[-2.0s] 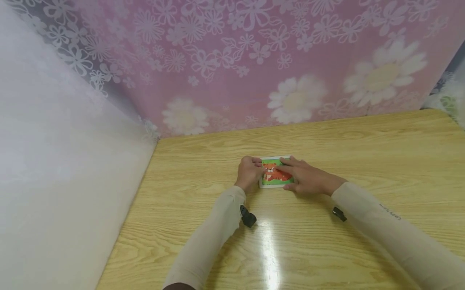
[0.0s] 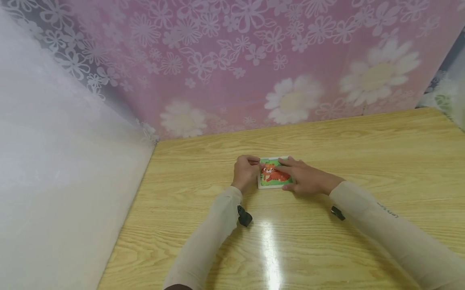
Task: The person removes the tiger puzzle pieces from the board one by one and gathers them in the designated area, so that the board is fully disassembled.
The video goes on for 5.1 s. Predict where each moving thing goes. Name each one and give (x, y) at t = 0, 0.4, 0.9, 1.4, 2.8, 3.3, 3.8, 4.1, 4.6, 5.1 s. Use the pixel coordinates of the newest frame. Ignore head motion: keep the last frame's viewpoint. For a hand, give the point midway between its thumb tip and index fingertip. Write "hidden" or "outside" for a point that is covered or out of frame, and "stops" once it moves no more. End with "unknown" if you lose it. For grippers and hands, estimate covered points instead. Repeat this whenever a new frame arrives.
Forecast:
puzzle corner piece with tiger ear: (265, 164) (263, 162) (244, 162) (233, 166) hidden hidden (233, 167) stops
left hand: (267, 163) (264, 162) (245, 161) (235, 165) (242, 163) (265, 170) (270, 172) stops

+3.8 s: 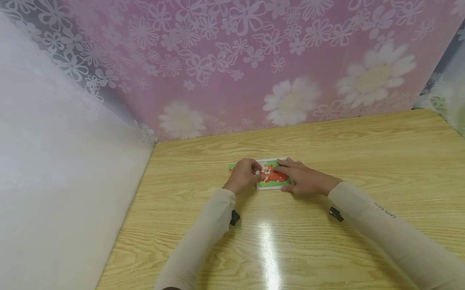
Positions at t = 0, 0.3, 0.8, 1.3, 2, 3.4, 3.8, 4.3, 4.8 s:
puzzle piece with tiger face: (266, 173) (266, 173) (264, 177) (265, 174) (266, 173) (234, 178) stops
left hand: (268, 173) (268, 174) (267, 177) (268, 174) (266, 170) (236, 175) stops

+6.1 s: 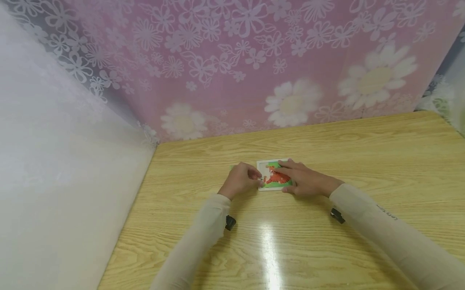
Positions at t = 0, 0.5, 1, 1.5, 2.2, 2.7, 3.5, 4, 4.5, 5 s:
puzzle corner piece with tiger paws and grass: (265, 183) (265, 183) (266, 183) (265, 182) (261, 181) (245, 185) (234, 190) (233, 190) (234, 189) (234, 193)
left hand: (267, 181) (269, 183) (270, 184) (268, 181) (263, 178) (247, 182) (237, 188) (236, 188) (237, 186) (258, 174)

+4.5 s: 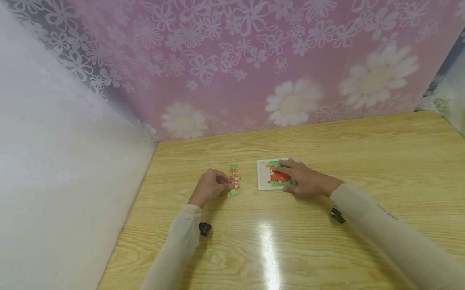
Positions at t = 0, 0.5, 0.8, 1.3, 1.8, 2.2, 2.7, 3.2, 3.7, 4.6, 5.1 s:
left hand: (238, 185) (259, 174) (268, 168) (272, 167) (274, 167) (274, 167) (274, 167) (274, 167) (274, 167) (274, 167) (266, 162)

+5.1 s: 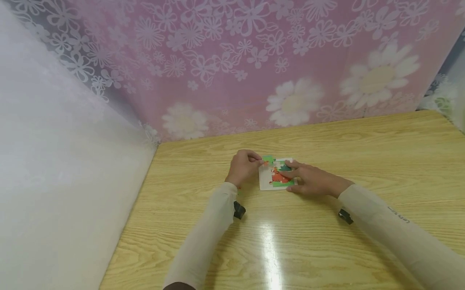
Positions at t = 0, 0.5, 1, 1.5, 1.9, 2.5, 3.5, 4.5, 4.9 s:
mostly green puzzle edge piece: (268, 160) (251, 163) (248, 166) (250, 167) hidden hidden hidden hidden hidden
left hand: (267, 162) (251, 164) (248, 167) (251, 165) (269, 169) (282, 174) (279, 173) stops

